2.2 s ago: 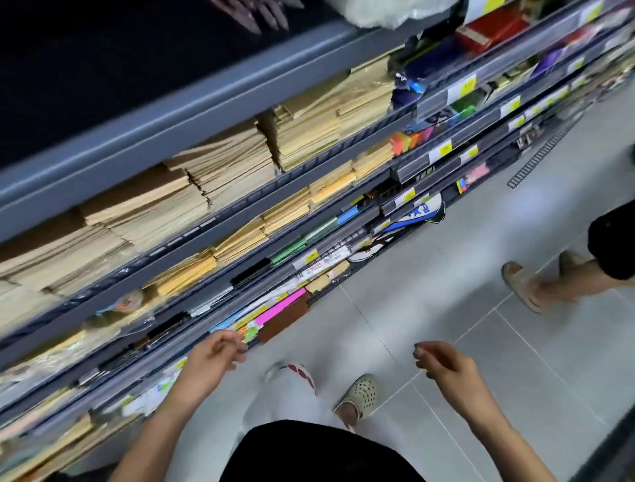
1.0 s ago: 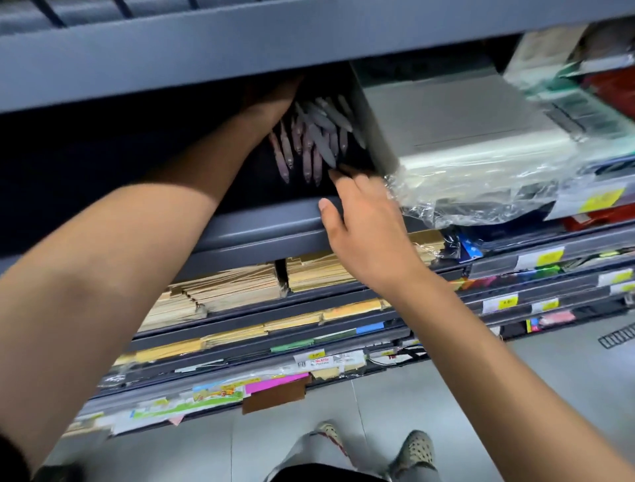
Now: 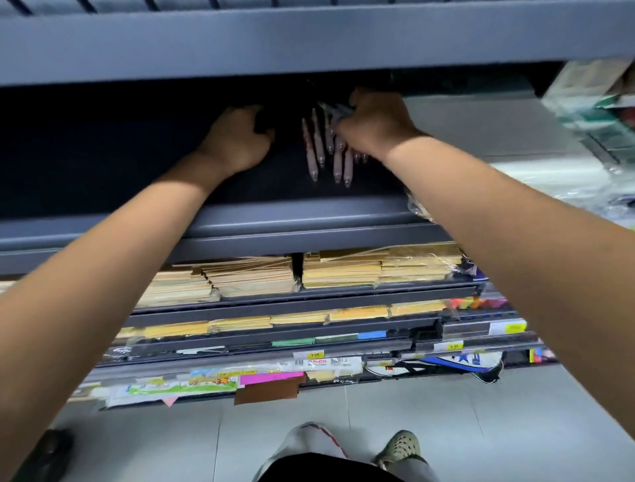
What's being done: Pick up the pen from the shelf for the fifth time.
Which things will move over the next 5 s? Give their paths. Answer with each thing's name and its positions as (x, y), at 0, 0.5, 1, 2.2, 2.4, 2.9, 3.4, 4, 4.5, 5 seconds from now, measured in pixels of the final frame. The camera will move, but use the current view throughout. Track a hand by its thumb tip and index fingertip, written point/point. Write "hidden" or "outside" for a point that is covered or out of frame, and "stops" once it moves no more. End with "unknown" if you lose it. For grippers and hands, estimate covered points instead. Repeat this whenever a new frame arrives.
bunch of pink and gray pens: (327, 139) (321, 139) (293, 142) (309, 143) (308, 144) (290, 150) (284, 148) (287, 143) (297, 142) (293, 144)
left hand: (270, 128)/(263, 113) (260, 125)/(268, 126) (272, 134)/(281, 136) (307, 162)/(281, 122) (294, 164)/(286, 127) (282, 156)/(270, 125) (262, 192)/(260, 143) (300, 197)/(285, 129) (287, 134)/(291, 134) (276, 116)/(287, 130)
right hand: (339, 116)/(346, 110) (334, 99)/(344, 91) (310, 142)/(295, 145) (289, 115)/(308, 106) (285, 118)/(286, 116) (305, 142)/(324, 146) (310, 183)/(319, 175) (324, 179)/(338, 159) (330, 136)/(326, 106) (337, 123)/(337, 121)

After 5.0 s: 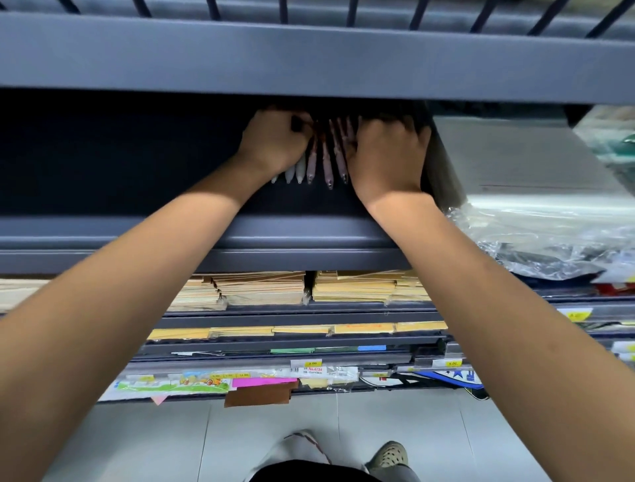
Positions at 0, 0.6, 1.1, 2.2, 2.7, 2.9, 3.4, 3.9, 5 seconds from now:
bunch of pink and gray pens: (317, 154) (302, 157) (320, 161) (287, 140) (268, 151) (265, 148) (263, 135) (244, 160) outside
pink pen: hidden (360, 185) (357, 200) (364, 189) (362, 186) (361, 186) (363, 185) (365, 186) outside
left hand: (302, 124)/(312, 139) (305, 116)/(306, 127) (360, 144)/(332, 160) (272, 153)/(288, 125) (258, 174)/(232, 168) (253, 169)/(231, 170) (255, 163)/(242, 152) (254, 183)/(232, 202) outside
right hand: (367, 137)/(366, 135) (352, 147)/(350, 142) (359, 188)/(351, 173) (361, 199)/(379, 215) (357, 198)/(377, 209) (358, 199)/(379, 206) (360, 198)/(378, 211) (370, 201)/(377, 231) outside

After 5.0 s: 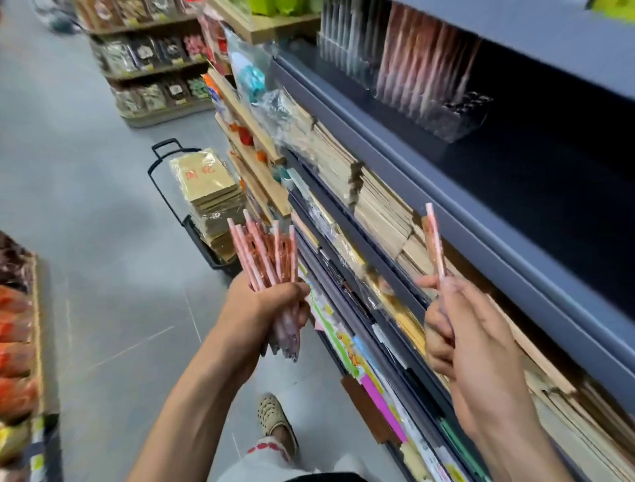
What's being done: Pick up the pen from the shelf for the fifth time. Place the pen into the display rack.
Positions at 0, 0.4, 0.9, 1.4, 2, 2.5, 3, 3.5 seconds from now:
bunch of pink and gray pens: (272, 278) (251, 143) (320, 87) (343, 81) (339, 84) (328, 101) (331, 101) (333, 104)
pink pen: (438, 256) (395, 130) (450, 89) (464, 78) (456, 92) hidden hidden hidden
pink pen: hidden hidden hidden hidden hidden (344, 102) (461, 62) (446, 74)
left hand: (310, 295)/(294, 296) (273, 159)/(267, 150) (337, 109)/(331, 94) (351, 101)/(342, 93) (338, 97)/(345, 102) (335, 121)/(339, 116) (337, 126)/(342, 115) (342, 128)/(345, 118)
right hand: (451, 283)/(418, 280) (392, 138)/(376, 136) (453, 87)/(455, 82) (475, 80)/(471, 76) (469, 76)/(491, 80) (352, 86)/(354, 95) (513, 74)/(518, 50) (469, 49)/(458, 68)

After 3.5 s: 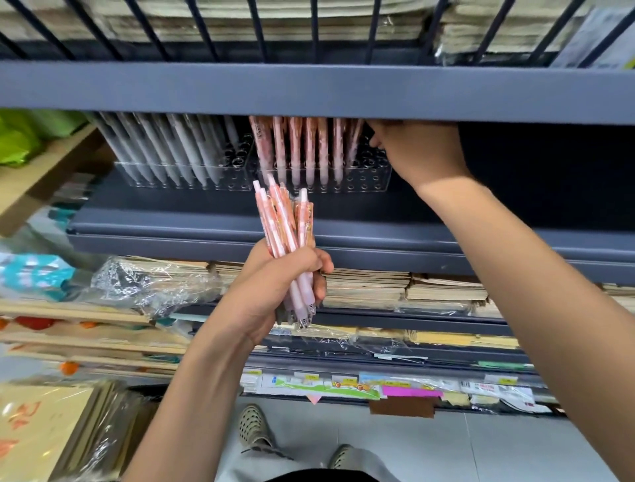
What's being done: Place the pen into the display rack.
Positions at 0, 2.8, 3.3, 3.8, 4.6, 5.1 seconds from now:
bunch of pink and gray pens: (291, 248) (290, 235) (291, 234) (297, 237) (294, 248) (297, 250)
pink pen: hidden (321, 225) (326, 220) (334, 227) hidden hidden
left hand: (321, 264)/(333, 258) (327, 229)/(328, 240) (327, 230)/(340, 233) (335, 239)/(346, 245) (324, 233)/(314, 245) (322, 240)/(335, 251)

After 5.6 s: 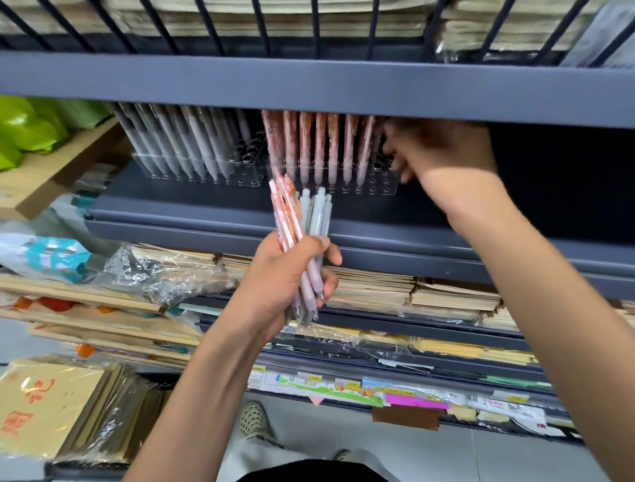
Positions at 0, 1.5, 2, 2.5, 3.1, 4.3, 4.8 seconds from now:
bunch of pink and gray pens: (303, 244) (101, 204) (105, 214) (143, 225) (145, 226) (296, 246) (285, 245)
pink pen: hidden (122, 194) (137, 204) (214, 180) (274, 134) (401, 131) (388, 135)
gray pen: hidden hidden hidden hidden (184, 217) (318, 235) (310, 231)
left hand: (327, 241)/(337, 250) (125, 187)/(119, 216) (135, 204)/(138, 230) (169, 203)/(184, 220) (169, 206)/(177, 237) (319, 231)/(333, 243) (312, 223)/(326, 233)

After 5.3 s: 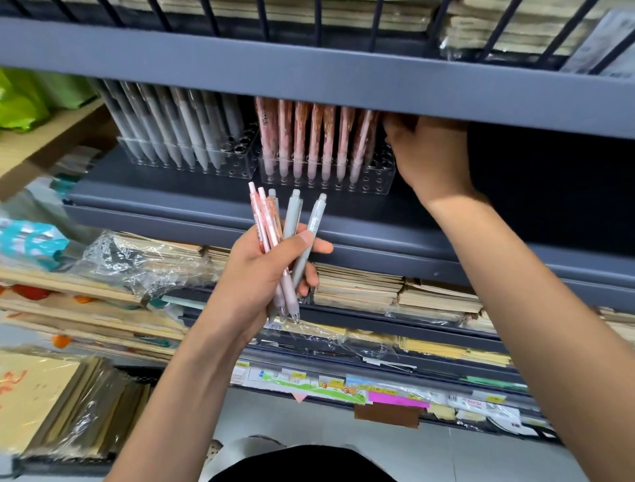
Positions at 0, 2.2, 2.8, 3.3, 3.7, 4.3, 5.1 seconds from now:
bunch of pink and gray pens: (281, 248) (104, 227) (145, 246) (94, 234) (65, 232) (60, 235) (104, 252)
gray pen: (310, 237) (220, 124) (220, 122) (220, 122) (220, 122) hidden hidden
gray pen: (292, 221) (125, 214) (195, 198) (205, 143) (205, 122) (211, 134) (199, 129)
left hand: (311, 233)/(322, 239) (116, 205)/(138, 215) (163, 226)/(187, 234) (121, 214)/(125, 223) (96, 212)/(90, 224) (84, 218)/(91, 229) (119, 240)/(116, 241)
right hand: (389, 105)/(396, 91) (190, 96)/(206, 108) (218, 153)/(215, 157) (226, 127)/(219, 113) (214, 102)/(227, 108) (200, 97)/(219, 109) (218, 138)/(208, 132)

